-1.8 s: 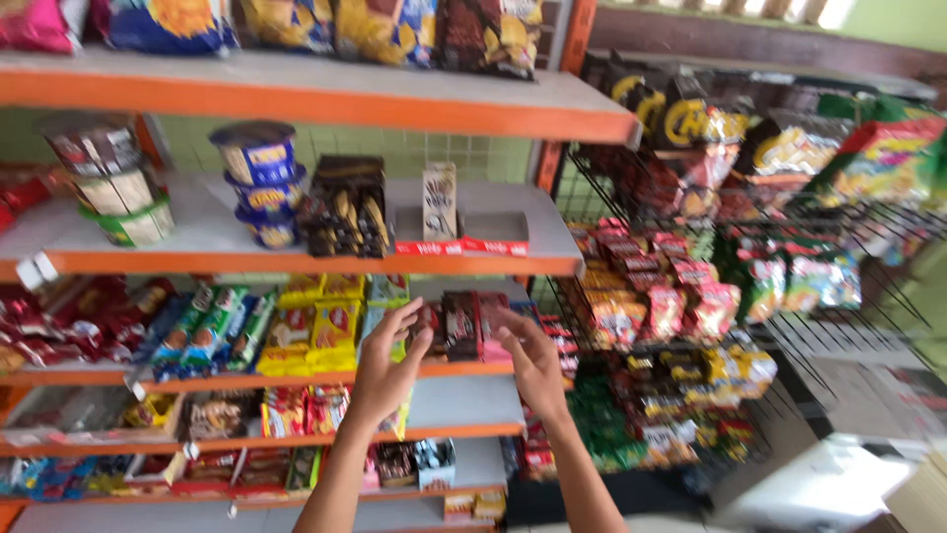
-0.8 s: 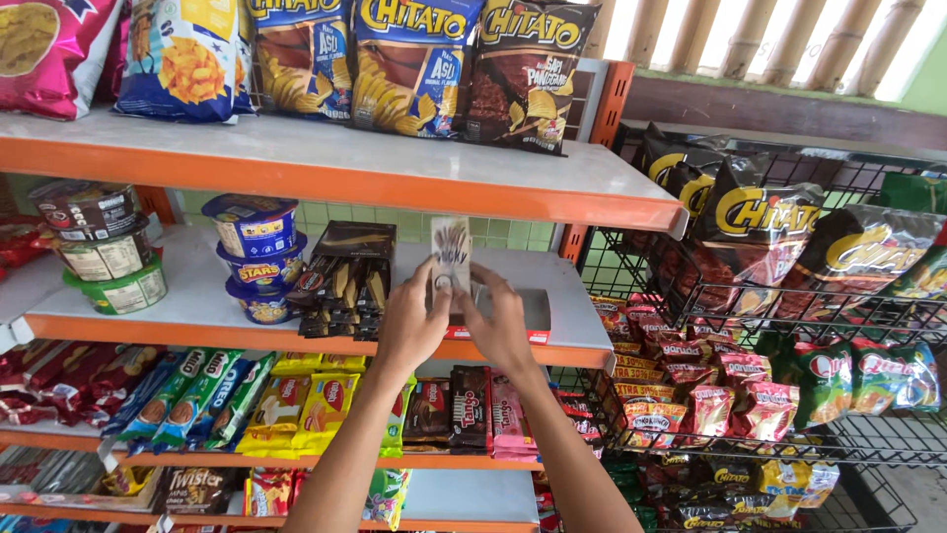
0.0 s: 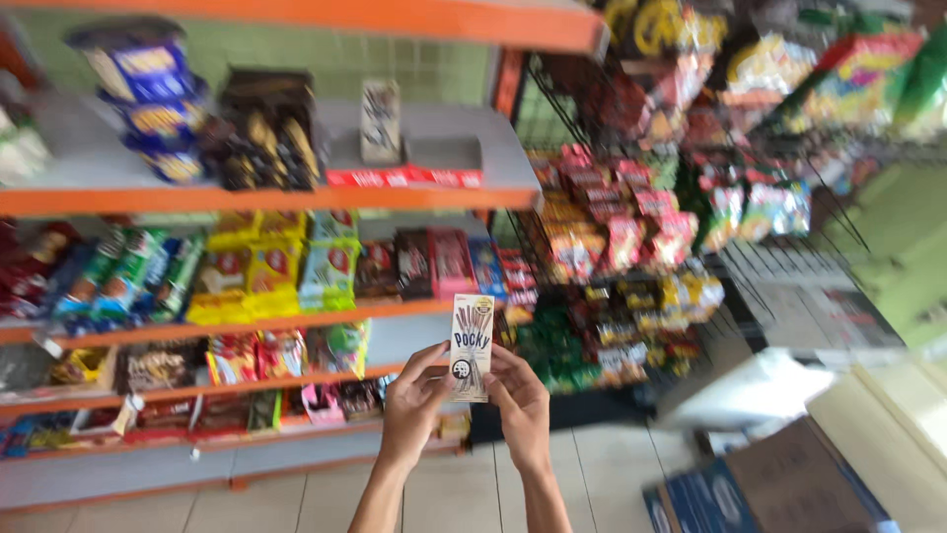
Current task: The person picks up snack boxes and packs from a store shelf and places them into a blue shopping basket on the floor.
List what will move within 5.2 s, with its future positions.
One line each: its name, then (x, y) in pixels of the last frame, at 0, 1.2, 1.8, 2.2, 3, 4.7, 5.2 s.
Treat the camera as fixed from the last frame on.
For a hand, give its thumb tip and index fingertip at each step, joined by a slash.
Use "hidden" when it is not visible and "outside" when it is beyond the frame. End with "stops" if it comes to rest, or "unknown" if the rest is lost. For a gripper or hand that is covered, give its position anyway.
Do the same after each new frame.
white Pocky box: (472, 348) outside outside outside outside stops
left hand: (454, 376)/(450, 345) outside outside outside outside unknown
right hand: (489, 375)/(490, 347) outside outside outside outside unknown

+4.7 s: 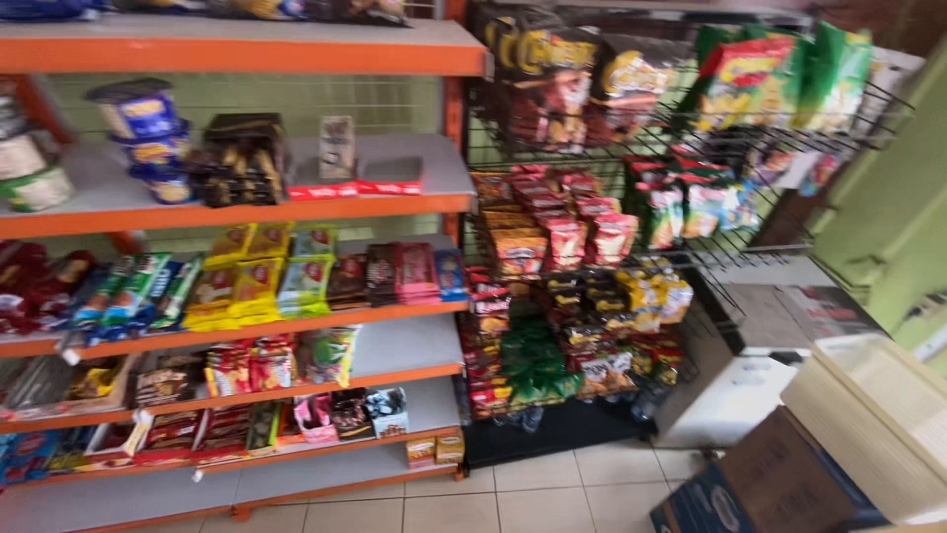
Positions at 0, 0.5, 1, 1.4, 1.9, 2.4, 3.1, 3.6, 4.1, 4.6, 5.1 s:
white Pocky box: (337, 148) (337, 148) (337, 148) (337, 148) (342, 156) (342, 150) (423, 339) (571, 441) outside outside outside

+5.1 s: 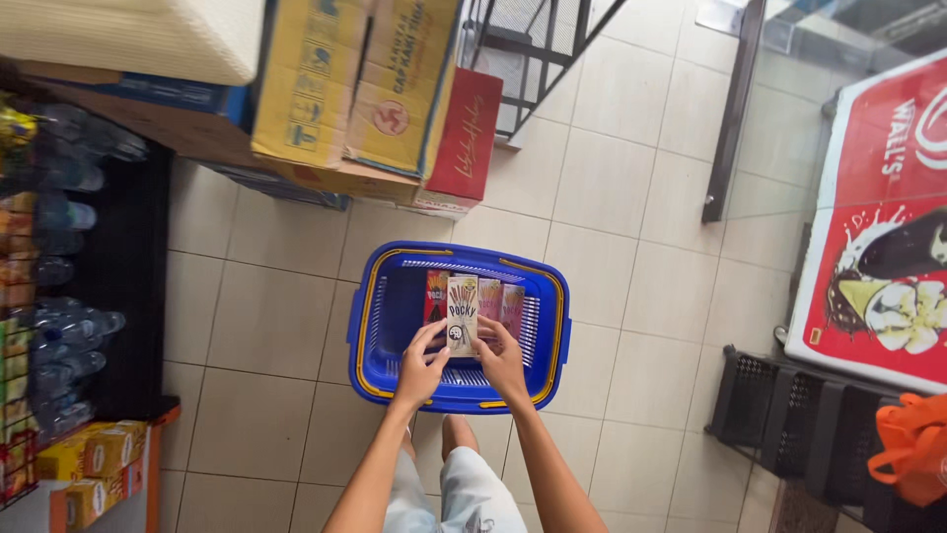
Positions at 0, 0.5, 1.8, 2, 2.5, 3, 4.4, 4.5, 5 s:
left hand: (451, 349)/(450, 318) (464, 346)/(458, 315) (386, 344)/(384, 313) (232, 428)/(251, 369) outside outside unknown
right hand: (474, 342)/(476, 314) (468, 334)/(475, 315) (472, 310)/(459, 293) (441, 296)/(398, 285) (84, 482)/(20, 503) outside unknown

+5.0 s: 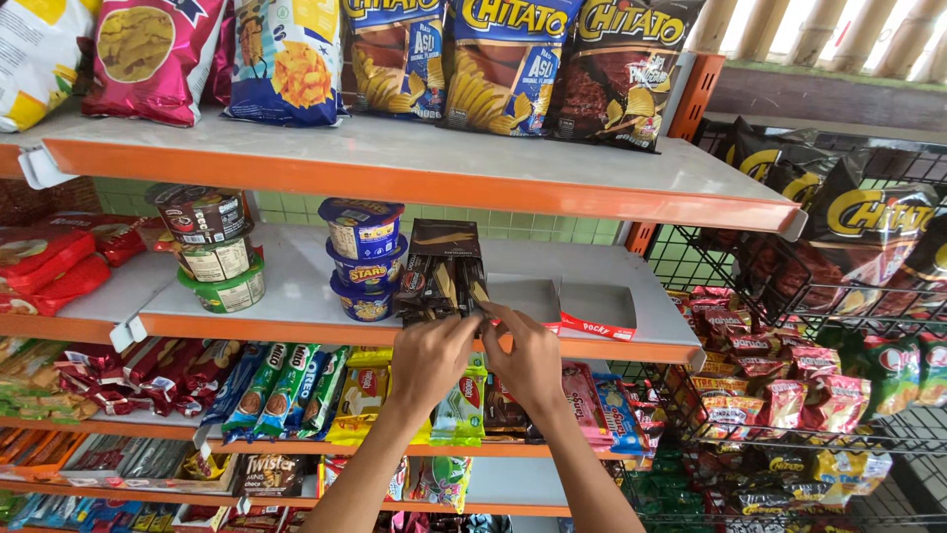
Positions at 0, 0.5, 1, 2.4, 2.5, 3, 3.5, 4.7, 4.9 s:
brown chocolate wafer stick pack: (475, 290) (503, 396) outside outside outside outside outside outside hidden
left hand: (463, 325)/(480, 324) (489, 476)/(495, 464) outside outside outside outside outside outside outside
right hand: (490, 329)/(481, 309) (506, 447)/(508, 425) outside outside outside outside outside outside outside

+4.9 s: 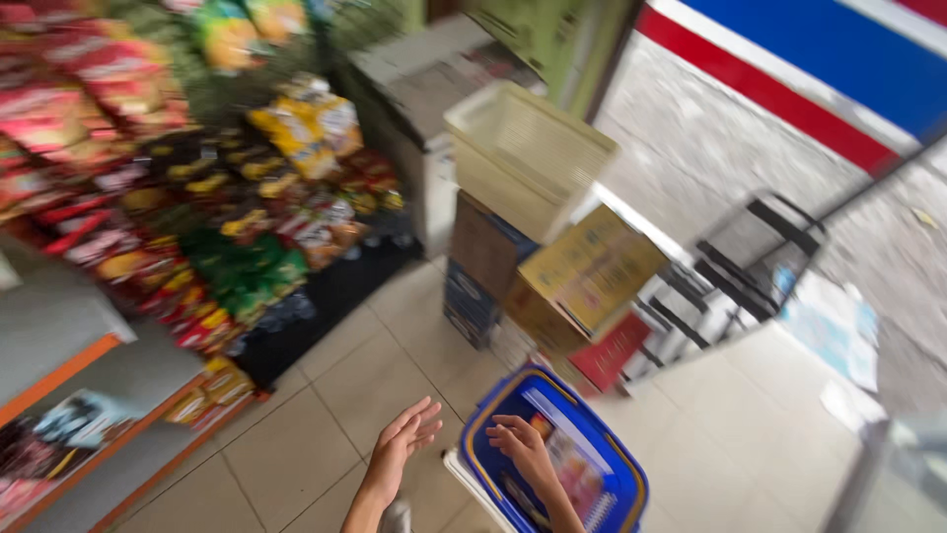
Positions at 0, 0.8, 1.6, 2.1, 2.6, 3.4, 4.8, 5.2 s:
brown chocolate wafer stick pack: hidden hidden hidden outside outside outside (526, 448) (540, 472)
left hand: (418, 417)/(431, 401) outside outside outside outside outside (468, 418)/(481, 403) (505, 445)/(509, 427)
right hand: (497, 428)/(490, 422) (12, 470)/(4, 464) outside outside outside outside (601, 496)/(579, 471) (575, 503)/(579, 500)

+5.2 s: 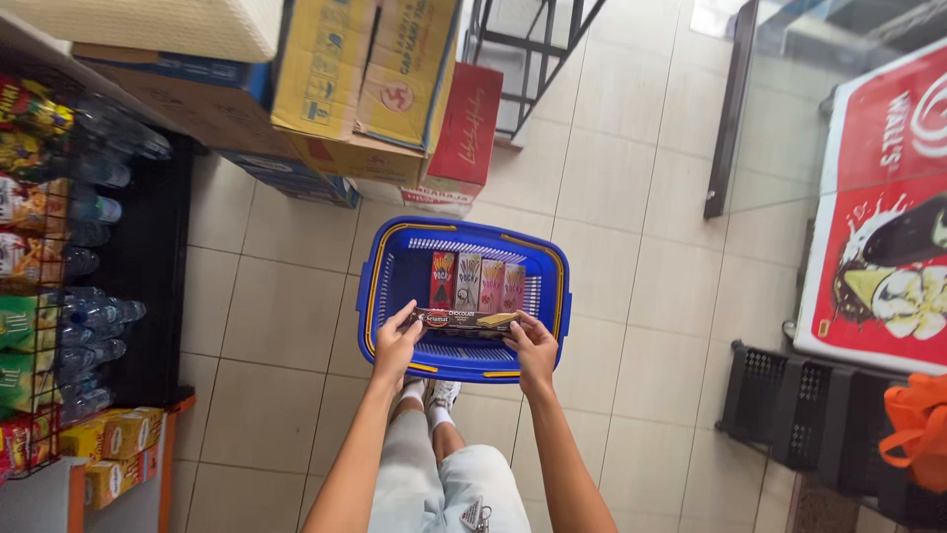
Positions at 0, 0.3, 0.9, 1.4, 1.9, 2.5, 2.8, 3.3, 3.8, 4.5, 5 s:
brown chocolate wafer stick pack: (466, 320) (473, 336) (470, 341) (463, 335) (463, 335) hidden hidden hidden hidden hidden hidden
left hand: (419, 323)/(413, 300) (435, 338)/(427, 318) (439, 350)/(439, 346) (434, 335)/(431, 321) (282, 386)/(323, 347) outside outside outside unknown
right hand: (511, 322)/(514, 314) (503, 339)/(508, 332) (490, 336)/(501, 342) (496, 333)/(501, 332) (453, 325)/(426, 319) outside outside outside unknown

